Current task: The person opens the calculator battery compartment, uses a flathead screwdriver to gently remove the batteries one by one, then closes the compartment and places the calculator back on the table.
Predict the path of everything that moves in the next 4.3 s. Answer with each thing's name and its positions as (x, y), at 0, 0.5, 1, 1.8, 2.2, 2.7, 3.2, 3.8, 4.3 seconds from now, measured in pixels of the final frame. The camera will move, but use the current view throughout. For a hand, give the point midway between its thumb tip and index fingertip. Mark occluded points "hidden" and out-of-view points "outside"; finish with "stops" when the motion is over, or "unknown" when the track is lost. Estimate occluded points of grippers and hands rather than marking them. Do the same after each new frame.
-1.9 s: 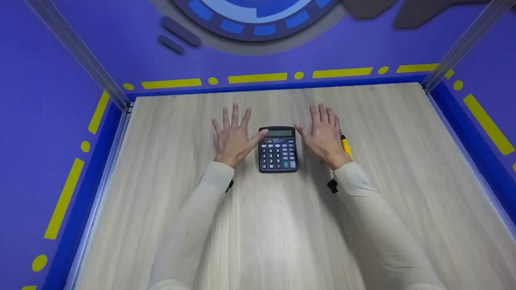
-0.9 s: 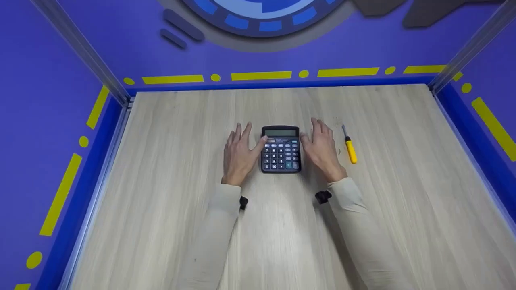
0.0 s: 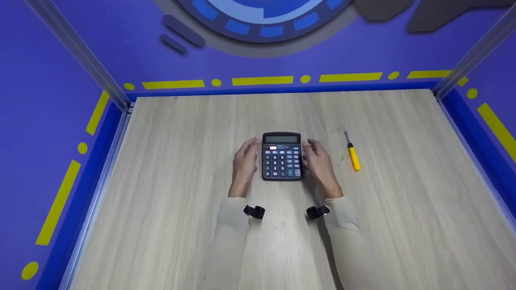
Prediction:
left hand: (259, 142) (263, 147) (265, 150) (267, 150) (269, 147) (269, 146) (270, 143) stops

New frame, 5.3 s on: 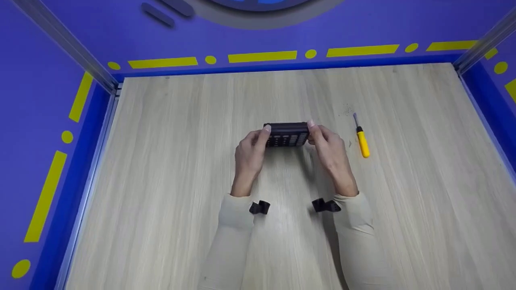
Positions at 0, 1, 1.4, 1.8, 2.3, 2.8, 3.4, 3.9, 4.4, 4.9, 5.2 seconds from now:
left hand: (270, 133) (272, 140) (273, 138) (271, 138) (273, 141) (273, 141) (273, 141) (274, 143) (276, 143) (280, 149) (280, 150)
right hand: (311, 130) (311, 135) (308, 137) (309, 137) (309, 141) (308, 141) (308, 143) (309, 142) (309, 139) (296, 145) (292, 149)

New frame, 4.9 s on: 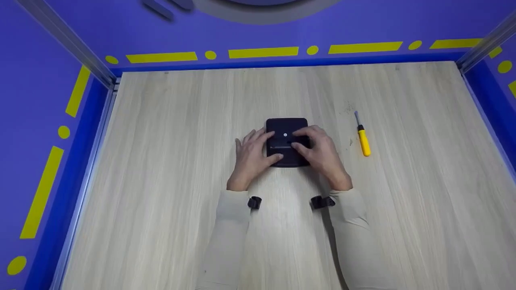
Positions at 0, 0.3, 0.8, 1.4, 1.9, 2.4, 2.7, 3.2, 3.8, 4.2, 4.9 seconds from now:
black battery cover: (289, 147) (289, 146) (288, 146) (288, 146) (289, 145) (289, 145) (289, 145) (289, 146) (299, 142) (312, 140) (322, 141)
right hand: (297, 143) (293, 147) (291, 148) (292, 149) (293, 147) (293, 148) (291, 148) (292, 145) (303, 140) (314, 137) (324, 139)

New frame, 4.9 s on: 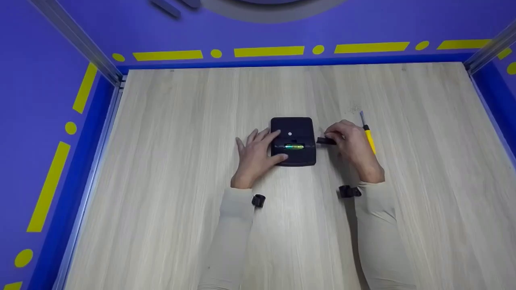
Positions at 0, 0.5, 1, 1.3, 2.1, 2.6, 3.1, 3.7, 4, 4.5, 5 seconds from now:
yellow-handled screwdriver: (368, 135) (368, 135) (368, 135) (368, 135) (368, 135) (368, 135) (369, 134) (370, 135) (373, 131) (380, 123) (378, 118)
right hand: (329, 139) (329, 141) (329, 142) (328, 141) (341, 133) (359, 129) (368, 139) (374, 144) (378, 136) (389, 123) (386, 115)

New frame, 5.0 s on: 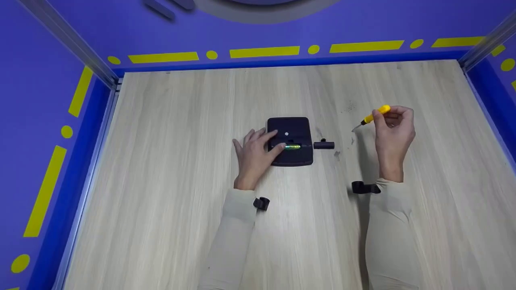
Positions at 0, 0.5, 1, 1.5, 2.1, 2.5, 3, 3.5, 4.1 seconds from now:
yellow-handled screwdriver: (372, 117) (368, 118) (360, 117) (341, 119) (323, 124) (315, 127) (312, 128) (317, 129) (324, 131)
right hand: (382, 113) (376, 111) (369, 110) (351, 111) (332, 117) (322, 121) (320, 123) (327, 123) (341, 124)

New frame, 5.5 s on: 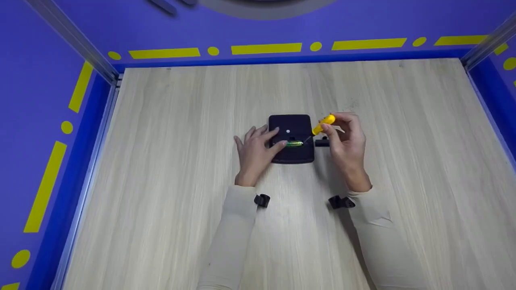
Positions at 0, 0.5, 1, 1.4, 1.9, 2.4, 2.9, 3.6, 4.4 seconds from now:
yellow-handled screwdriver: (320, 127) (308, 133) (299, 133) (305, 131) (303, 132) (299, 132) (316, 127) (326, 125) (313, 130)
right hand: (329, 124) (312, 132) (301, 134) (308, 131) (304, 134) (299, 133) (323, 123) (340, 117) (317, 127)

